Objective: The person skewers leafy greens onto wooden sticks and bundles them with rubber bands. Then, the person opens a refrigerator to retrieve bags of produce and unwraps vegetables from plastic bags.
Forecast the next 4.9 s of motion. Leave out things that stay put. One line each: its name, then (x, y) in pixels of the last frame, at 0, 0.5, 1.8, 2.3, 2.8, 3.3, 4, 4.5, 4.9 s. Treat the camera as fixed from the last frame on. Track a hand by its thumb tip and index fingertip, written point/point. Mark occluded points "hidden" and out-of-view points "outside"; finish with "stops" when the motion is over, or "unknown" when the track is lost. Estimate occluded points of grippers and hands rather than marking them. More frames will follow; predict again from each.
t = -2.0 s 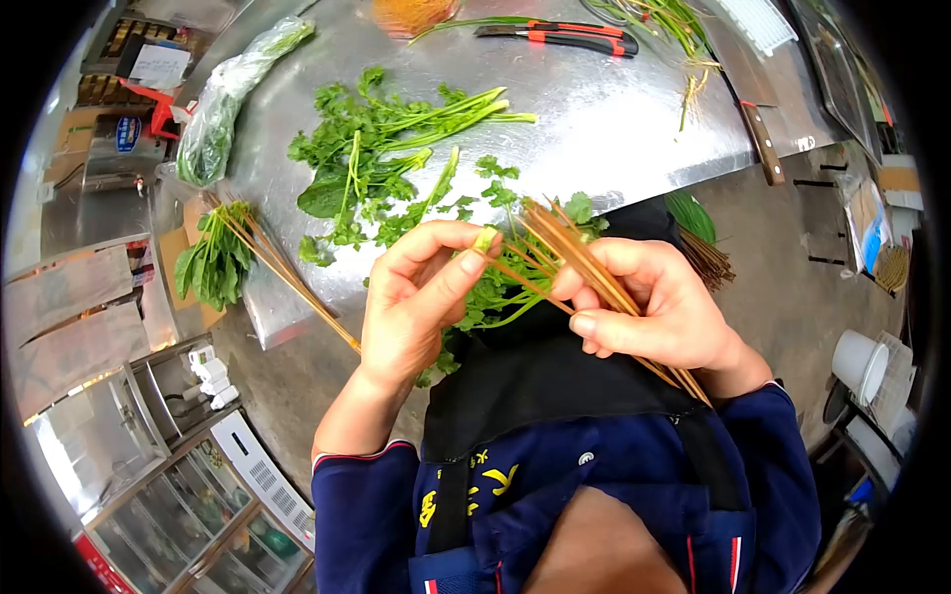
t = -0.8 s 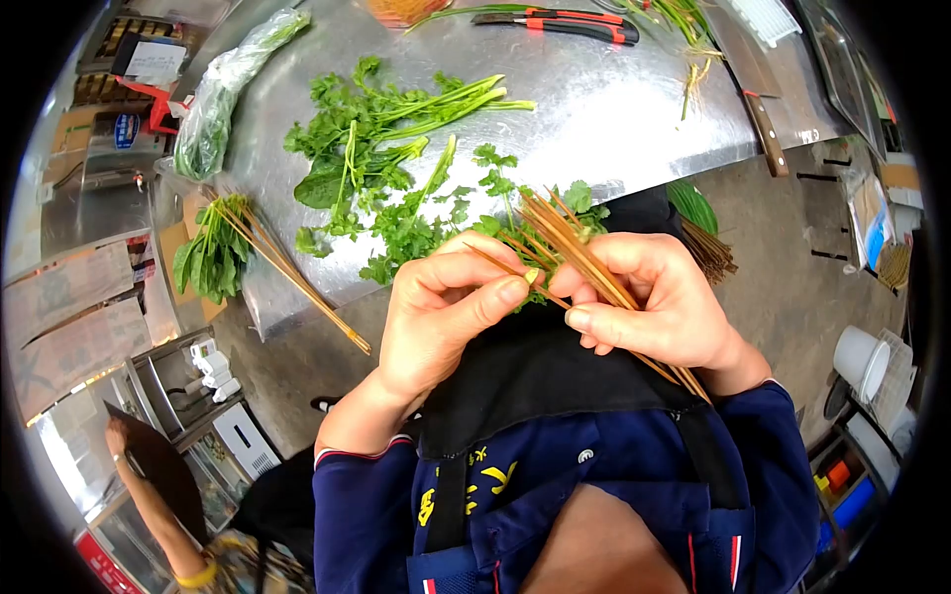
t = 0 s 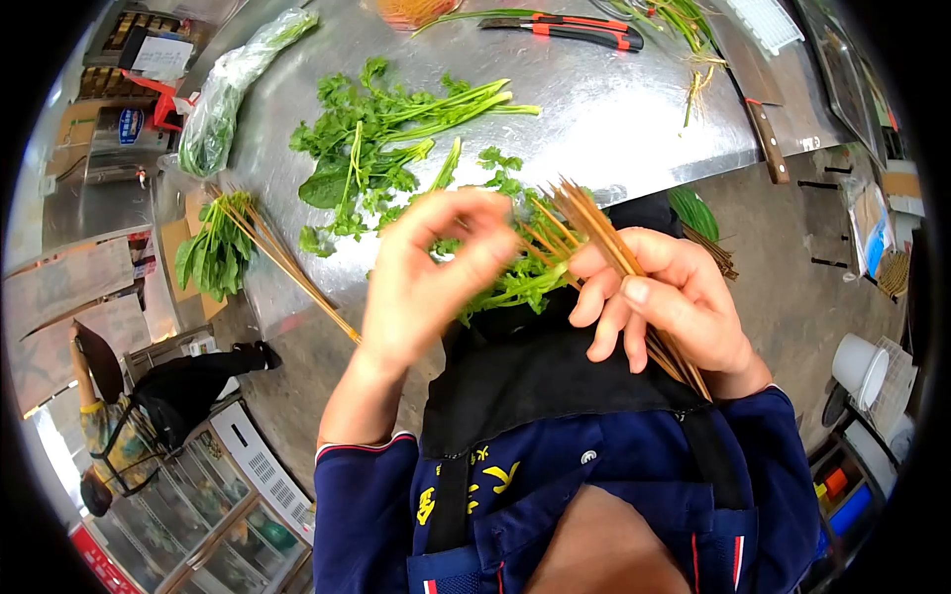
bundle of wooden skewers: (632, 279) (652, 267) (623, 272) (619, 269) (616, 271) (620, 269) (615, 258) (645, 270) (671, 276)
cilantro sprig: (438, 181) hidden (476, 279) (470, 275) (466, 282) (465, 276) (471, 290) (494, 283) hidden
cilantro sprig: (351, 183) (351, 183) (351, 183) (351, 183) (351, 183) (351, 183) (388, 276) (260, 279) (388, 335)
left hand: (506, 229)/(502, 215) (405, 129)/(404, 133) (478, 227)/(500, 210) (475, 227)/(493, 210) (497, 244)/(510, 224) (535, 280)/(545, 266) (364, 244)/(352, 258) (172, 312)/(190, 291) (271, 251)/(320, 214)
right hand: (625, 282)/(576, 262) (643, 268)/(596, 243) (589, 294)/(569, 266) (584, 292)/(565, 264) (584, 289)/(564, 265) (575, 292)/(575, 273) (579, 283)/(575, 264) (601, 288)/(603, 266) (676, 284)/(632, 277)

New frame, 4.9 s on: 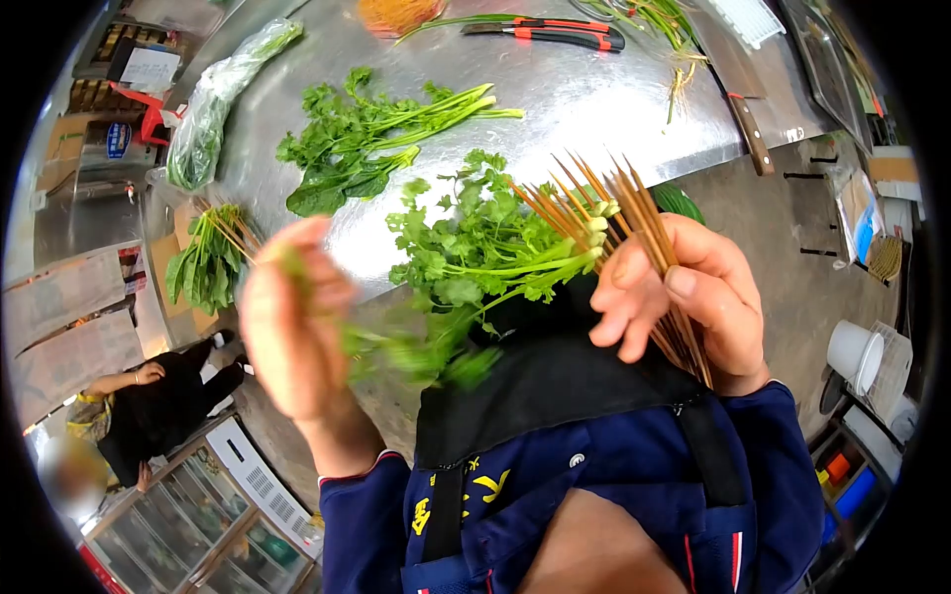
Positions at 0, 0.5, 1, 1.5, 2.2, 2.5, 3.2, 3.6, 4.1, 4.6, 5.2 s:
bundle of wooden skewers: (658, 267) (596, 281) (591, 281) (601, 280) (600, 285) (608, 283) (635, 257) (639, 255) (624, 250) (619, 270) (620, 277)
cilantro sprig: (379, 339) (441, 302) (445, 295) (458, 294) (461, 304) (469, 290) (476, 275) hidden hidden hidden hidden
cilantro sprig: (404, 126) (404, 126) (404, 126) (404, 126) (404, 126) (404, 126) (404, 126) (383, 131) (229, 154) (444, 296) (456, 304)
left hand: (261, 259)/(309, 221) (438, 247)/(470, 230) (435, 237)/(472, 225) (449, 239)/(479, 223) (486, 270)/(507, 259) (533, 302)/(546, 288) (423, 156)/(414, 148) (472, 105)/(468, 92) (132, 139)/(119, 129) (444, 222)/(481, 207) (469, 241)/(500, 221)
right hand: (663, 275)/(619, 270) (586, 309)/(541, 269) (583, 302)/(540, 256) (574, 312)/(553, 277) (570, 320)/(552, 289) (573, 324)/(570, 298) (630, 250)/(584, 247) (629, 255)/(588, 249) (615, 245)/(575, 239) (583, 295)/(560, 266) (580, 300)/(560, 280)

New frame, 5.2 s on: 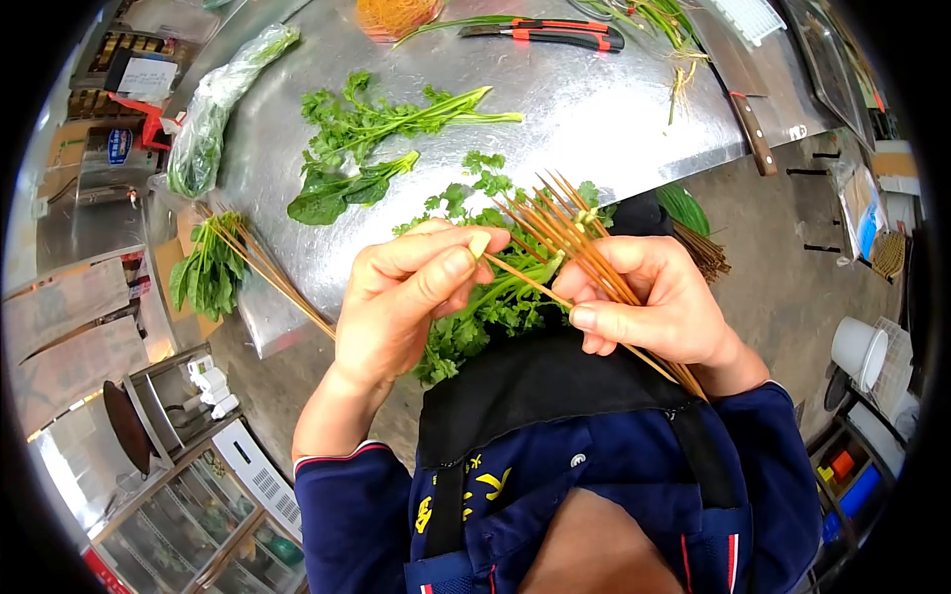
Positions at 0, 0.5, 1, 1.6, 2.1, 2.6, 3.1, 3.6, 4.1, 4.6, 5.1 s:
bundle of wooden skewers: (618, 290) (611, 296) (627, 275) (640, 258) (619, 256) (623, 282) (626, 282) (626, 282) (650, 274) (666, 272) (634, 270)
cilantro sprig: (453, 319) (471, 292) (463, 259) (503, 264) hidden hidden hidden hidden hidden hidden hidden
cilantro sprig: (391, 120) (391, 120) (391, 120) (377, 113) (190, 183) (448, 282) (456, 285) (467, 263) (503, 272) (519, 277) hidden
cilantro sprig: (423, 123) (423, 123) (423, 123) (423, 123) (423, 123) (423, 123) (423, 123) (423, 123) (423, 123) (412, 121) (199, 161)
left hand: (465, 256)/(497, 234) (532, 316)/(549, 294) (545, 290)/(544, 278) (478, 95)/(475, 88) (91, 206)/(87, 183) (456, 223)/(488, 208) (466, 234)/(485, 211) (539, 294)/(556, 281) (527, 261)/(523, 242) (503, 114)/(505, 95) (132, 126)/(134, 86)
right hand: (577, 313)/(557, 292) (576, 324)/(558, 302) (595, 312)/(592, 284) (633, 260)/(588, 256) (610, 265)/(570, 248) (580, 309)/(560, 275) (587, 308)/(565, 279) (588, 310)/(570, 286) (647, 265)/(593, 263) (669, 265)/(612, 263) (623, 266)/(579, 242)

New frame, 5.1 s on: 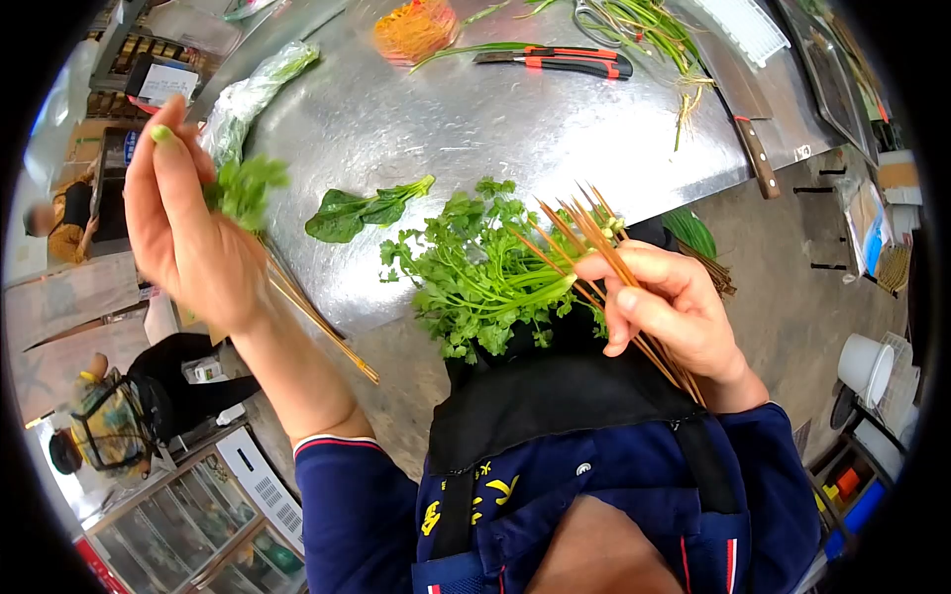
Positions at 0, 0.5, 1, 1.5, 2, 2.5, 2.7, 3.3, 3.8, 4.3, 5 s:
bundle of wooden skewers: (633, 297) (617, 314) (616, 315) (618, 317) (614, 332) (634, 320) (642, 330) (601, 356) (167, 188) (224, 168) (204, 180)
single wooden skewer: hidden hidden hidden hidden hidden hidden hidden (653, 243) (174, 71) (203, 45) outside
cilantro sprig: (230, 181) (454, 331) (461, 330) (472, 320) (455, 316) (462, 326) hidden hidden hidden hidden hidden
left hand: (167, 144)/(168, 104) (470, 265)/(495, 257) (484, 275)/(509, 259) (537, 322)/(547, 314) (537, 324)/(555, 324) (515, 371)/(514, 331) (601, 400)/(603, 349) (629, 395)/(633, 287) (84, 241)/(147, 61) (243, 165)/(292, 129) (216, 183)/(283, 157)
right hand: (623, 293)/(583, 270) (591, 325)/(559, 292) (584, 333)/(561, 306) (584, 345)/(571, 329) (582, 354)/(588, 336) (621, 320)/(628, 323) (622, 315)/(628, 315) (659, 322)/(666, 316) (588, 276)/(581, 247) (407, 292)/(408, 257) (384, 299)/(404, 275)

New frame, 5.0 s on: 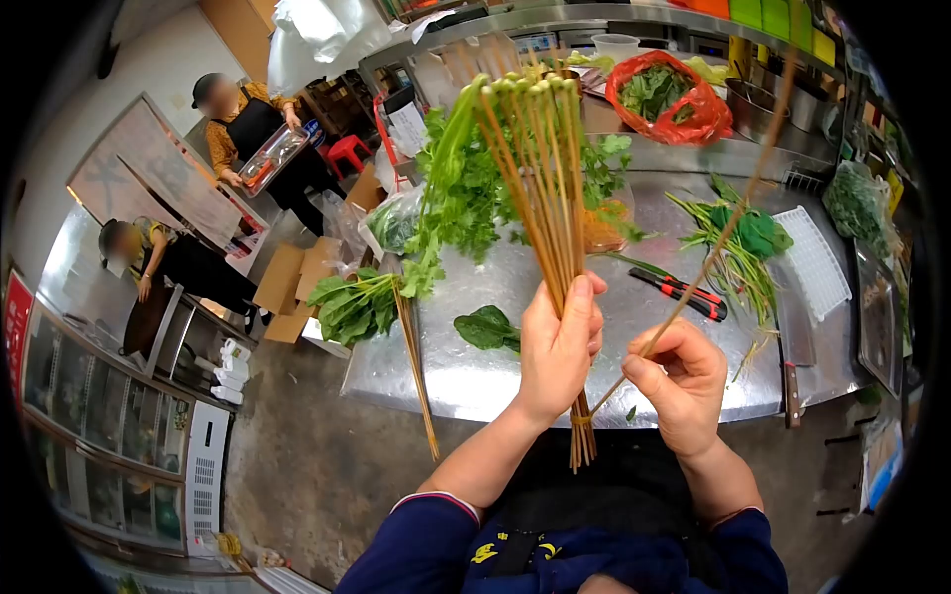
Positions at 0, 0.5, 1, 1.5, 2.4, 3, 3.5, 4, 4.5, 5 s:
bundle of wooden skewers: (562, 267) (548, 260) (536, 284) (550, 276) (587, 265) (568, 286) (577, 291) (592, 285) (563, 293) (541, 310)
single wooden skewer: (710, 260) (792, 255) (654, 327) (668, 331) stops
left hand: (580, 278)/(598, 288) (571, 283)/(589, 288) (567, 281)/(581, 273) (585, 294)/(609, 275) (610, 325)/(628, 305) (593, 312)/(616, 300) (589, 306)/(613, 283) (584, 298)/(597, 295) (553, 295)/(589, 282) (517, 285)/(555, 264)
right hand: (628, 361)/(639, 356) (763, 315)/(758, 297) (687, 365)/(690, 351) (620, 405)/(598, 421) (630, 406)/(613, 405) (616, 412)/(602, 421) (630, 398)/(613, 418) (624, 387)/(611, 404) (610, 383)/(590, 406) (603, 416)/(576, 424)

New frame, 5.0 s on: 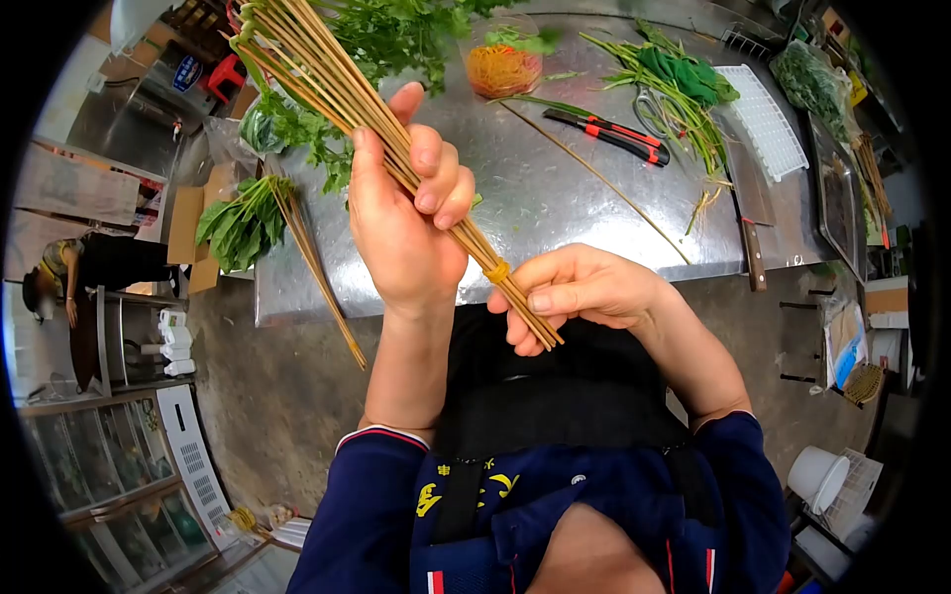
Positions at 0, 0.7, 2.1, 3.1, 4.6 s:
bundle of wooden skewers: (401, 156) (353, 126) (258, 115) (404, 123) (404, 123)
single wooden skewer: (599, 175) (599, 175) (599, 175) (599, 175) (548, 199)
broad-leaf spinach sprig: (371, 190) (371, 190) (371, 190) (453, 148) (376, 160)
left hand: (362, 130)/(416, 89) (364, 135)/(394, 111) (271, 128)/(274, 135) (463, 205)/(463, 179) (351, 143)/(384, 115)
right hand: (532, 295)/(498, 308) (509, 282)/(517, 274) (602, 229)/(599, 225) (598, 230)/(596, 226) (618, 260)/(603, 243)

